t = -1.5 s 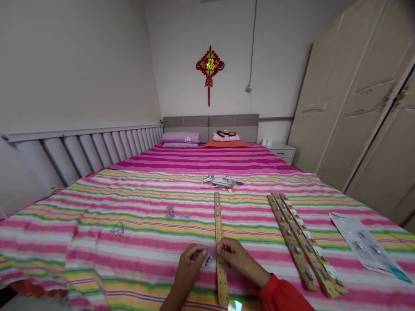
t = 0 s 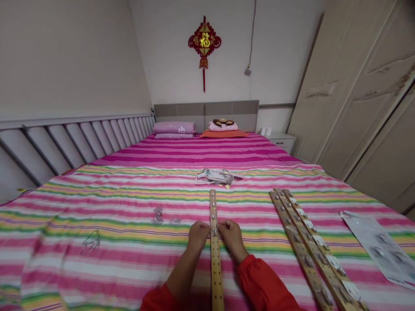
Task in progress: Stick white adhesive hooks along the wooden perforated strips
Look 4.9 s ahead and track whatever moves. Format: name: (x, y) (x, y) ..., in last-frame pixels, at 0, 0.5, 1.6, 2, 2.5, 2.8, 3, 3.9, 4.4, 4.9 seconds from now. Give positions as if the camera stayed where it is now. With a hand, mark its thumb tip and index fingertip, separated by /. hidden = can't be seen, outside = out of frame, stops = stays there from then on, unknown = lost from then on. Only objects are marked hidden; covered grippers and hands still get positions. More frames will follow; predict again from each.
clear adhesive hook: (176, 220) (176, 220) (177, 227) (194, 258) outside outside (217, 293) (216, 256) (215, 250) (216, 250)
left hand: (210, 228)/(209, 230) (210, 229)/(209, 231) (176, 235)/(179, 231) (186, 272)/(195, 266) outside (212, 308)/(216, 295) (207, 283)/(206, 266) (212, 250)/(210, 251) (211, 245)/(211, 247) (212, 245)/(209, 245)
right hand: (217, 223)/(218, 226) (216, 222)/(218, 224) (224, 228)/(223, 230) (217, 249)/(216, 261) (217, 306)/outside (224, 309)/(227, 310) (222, 285)/(226, 291) (220, 250)/(222, 254) (219, 243)/(222, 249) (220, 244)/(222, 249)

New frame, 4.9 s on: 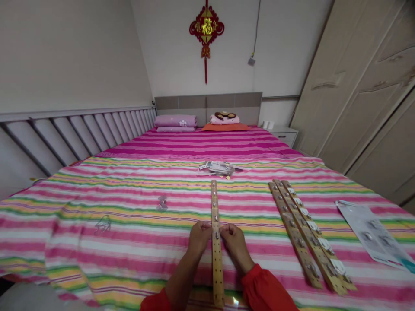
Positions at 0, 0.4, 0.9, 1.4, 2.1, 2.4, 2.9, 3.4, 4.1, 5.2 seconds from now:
clear adhesive hook: (162, 205) (162, 205) (161, 207) (162, 203) (173, 216) (177, 217) (188, 228) (190, 229) (185, 234) (209, 250)
left hand: (213, 229)/(211, 229) (211, 228)/(208, 229) (161, 210)/(162, 209) (163, 206)/(162, 206) (173, 222)/(170, 220) (175, 223)/(173, 222) (187, 237)/(186, 234) (191, 247)/(190, 241) (183, 223)/(181, 228) (208, 252)/(207, 255)
right hand: (220, 228)/(222, 232) (221, 228)/(223, 229) (223, 232)/(223, 234) (223, 232)/(222, 235) (225, 231)/(225, 234) (225, 231)/(225, 235) (220, 234)/(221, 240) (193, 234)/(196, 242) (190, 233)/(191, 238) (210, 251)/(214, 254)

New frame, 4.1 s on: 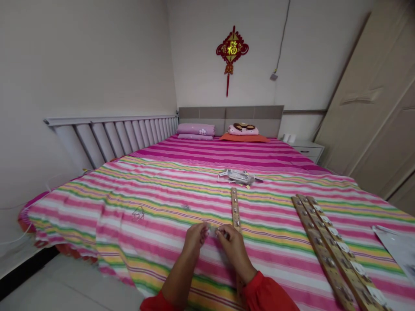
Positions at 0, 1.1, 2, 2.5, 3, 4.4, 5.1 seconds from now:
clear adhesive hook: (211, 231) (238, 247) (243, 260) stops
clear adhesive hook: hidden (203, 216) (203, 216) (203, 216) (203, 216) (205, 231) (243, 287)
left hand: (208, 221)/(206, 225) (235, 248)/(234, 251) (235, 256)/(233, 260) (234, 252)/(232, 256) (234, 251)/(230, 255) (202, 224)/(198, 231) (239, 275)/(233, 278)
right hand: (217, 230)/(217, 235) (239, 247)/(241, 252) (247, 252)/(246, 260) (244, 247)/(246, 257) (243, 247)/(246, 256) (251, 247)/(250, 254) (251, 283)/(249, 288)

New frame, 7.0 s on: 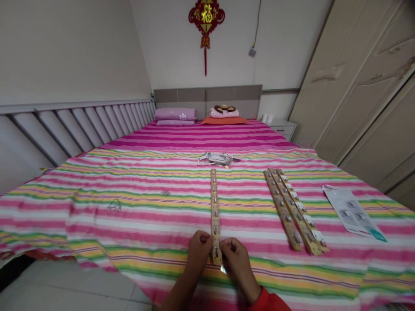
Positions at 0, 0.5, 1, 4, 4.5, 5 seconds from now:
left hand: (213, 236)/(209, 239) (215, 235)/(212, 247) (216, 235)/(212, 243) (214, 282)/(173, 210) (194, 233)/(177, 205) (207, 241)/(196, 225)
right hand: (221, 240)/(222, 247) (217, 235)/(221, 249) (218, 235)/(222, 246) (255, 266)/(291, 224) (247, 238)/(251, 207) (228, 246)/(227, 257)

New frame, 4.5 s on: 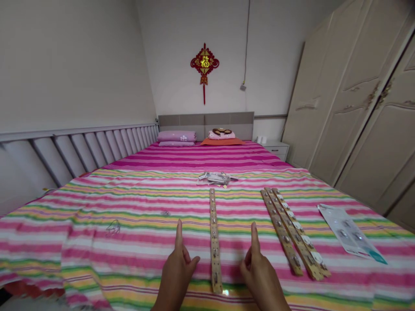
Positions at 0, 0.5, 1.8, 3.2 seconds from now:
wooden perforated strip: (215, 232) (215, 232) (185, 201) (174, 189)
left hand: (194, 255)/(178, 225) (207, 264)/(196, 247) (186, 221)/(192, 225) (175, 197)/(178, 204)
right hand: (246, 260)/(249, 227) (229, 269)/(228, 284) (192, 222)/(186, 231) (185, 204)/(187, 214)

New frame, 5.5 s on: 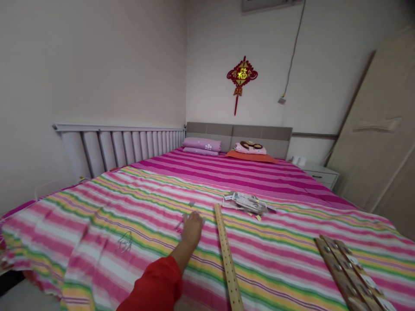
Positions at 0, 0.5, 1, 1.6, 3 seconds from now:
wooden perforated strip: (226, 252) (226, 252) (221, 263) (220, 262) (207, 236)
wooden perforated strip: (336, 275) (336, 275) (336, 275) outside (217, 216)
left hand: (199, 223)/(203, 221) (201, 238)/(203, 231) (213, 262)/(214, 256) (214, 263)/(215, 258) (216, 241)/(218, 239)

